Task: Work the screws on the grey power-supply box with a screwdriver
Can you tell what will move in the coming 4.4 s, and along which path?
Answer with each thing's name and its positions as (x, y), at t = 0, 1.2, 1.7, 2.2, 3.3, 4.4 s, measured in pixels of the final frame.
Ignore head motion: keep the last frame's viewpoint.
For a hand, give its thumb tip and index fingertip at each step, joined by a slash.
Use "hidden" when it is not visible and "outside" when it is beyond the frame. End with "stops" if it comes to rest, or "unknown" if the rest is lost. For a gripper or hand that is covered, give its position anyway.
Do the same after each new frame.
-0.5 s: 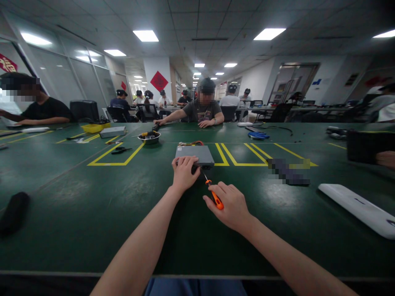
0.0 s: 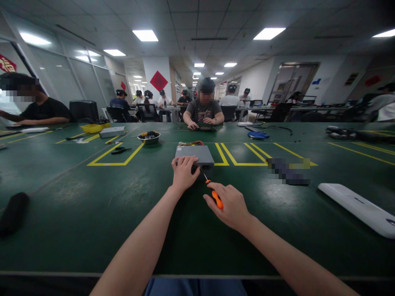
orange and black screwdriver: (211, 187) (222, 186) stops
right hand: (207, 196)/(208, 188) (221, 192)/(219, 189) (220, 193)/(221, 191) stops

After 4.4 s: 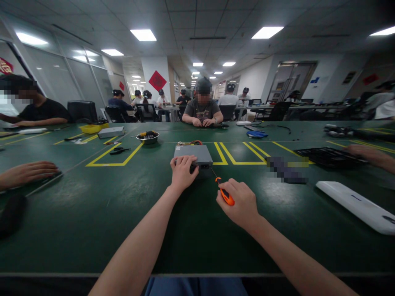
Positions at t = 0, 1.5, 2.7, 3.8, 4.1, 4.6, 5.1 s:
orange and black screwdriver: (221, 185) (221, 185) (221, 185) (212, 186) (212, 185) (208, 187) (209, 188)
right hand: (221, 191)/(221, 191) (220, 191)/(221, 190) (221, 191)/(223, 187) (212, 193)/(211, 190) (212, 193)/(211, 189) (209, 197)/(207, 194) (209, 197)/(207, 193)

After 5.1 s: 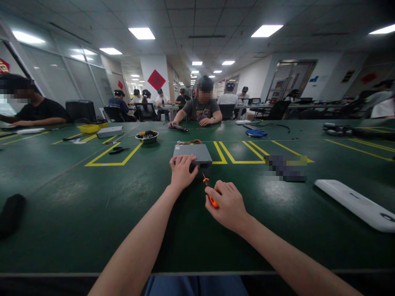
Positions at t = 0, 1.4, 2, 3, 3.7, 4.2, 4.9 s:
orange and black screwdriver: (208, 187) (210, 186) (210, 186) (210, 186) (209, 186) (218, 185) (220, 183)
right hand: (209, 196)/(206, 192) (211, 193)/(210, 190) (211, 193)/(209, 190) (206, 194)/(208, 187) (210, 195)/(207, 191) (218, 191)/(217, 188) (218, 189)/(218, 185)

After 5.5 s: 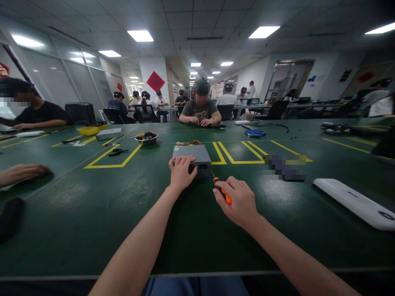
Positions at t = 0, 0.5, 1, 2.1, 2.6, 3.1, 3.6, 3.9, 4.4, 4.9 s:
orange and black screwdriver: (218, 184) (219, 184) (219, 185) (221, 183) (221, 183) (220, 183) (219, 185) (219, 185) (220, 184) (211, 188)
right hand: (217, 189)/(217, 185) (216, 190)/(217, 185) (215, 191)/(216, 187) (219, 189)/(219, 184) (220, 188)/(220, 184) (220, 189)/(219, 184) (218, 191)/(218, 185) (216, 191)/(217, 185) (218, 189)/(218, 183) (212, 197)/(209, 191)

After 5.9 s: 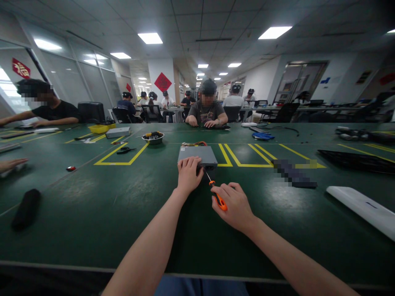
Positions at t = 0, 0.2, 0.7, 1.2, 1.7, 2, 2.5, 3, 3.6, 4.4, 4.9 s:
right hand: (214, 197)/(211, 192) (208, 203)/(208, 191) (214, 199)/(210, 194) (213, 199)/(212, 193) (217, 196)/(215, 192) (216, 193)/(218, 187) (216, 194)/(216, 189) (216, 194)/(216, 190) (217, 196)/(213, 193) (216, 197)/(212, 192) (214, 198)/(212, 193)

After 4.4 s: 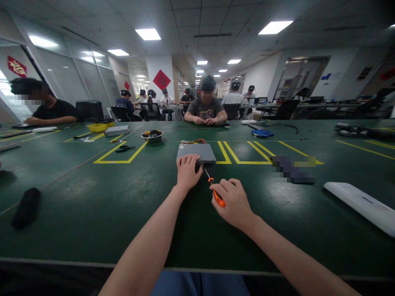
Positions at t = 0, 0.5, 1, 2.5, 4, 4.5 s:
orange and black screwdriver: (213, 186) (212, 186) (213, 186) (224, 184) stops
right hand: (214, 194)/(211, 189) (212, 194)/(210, 190) (210, 194)/(211, 187) (223, 191)/(222, 187) stops

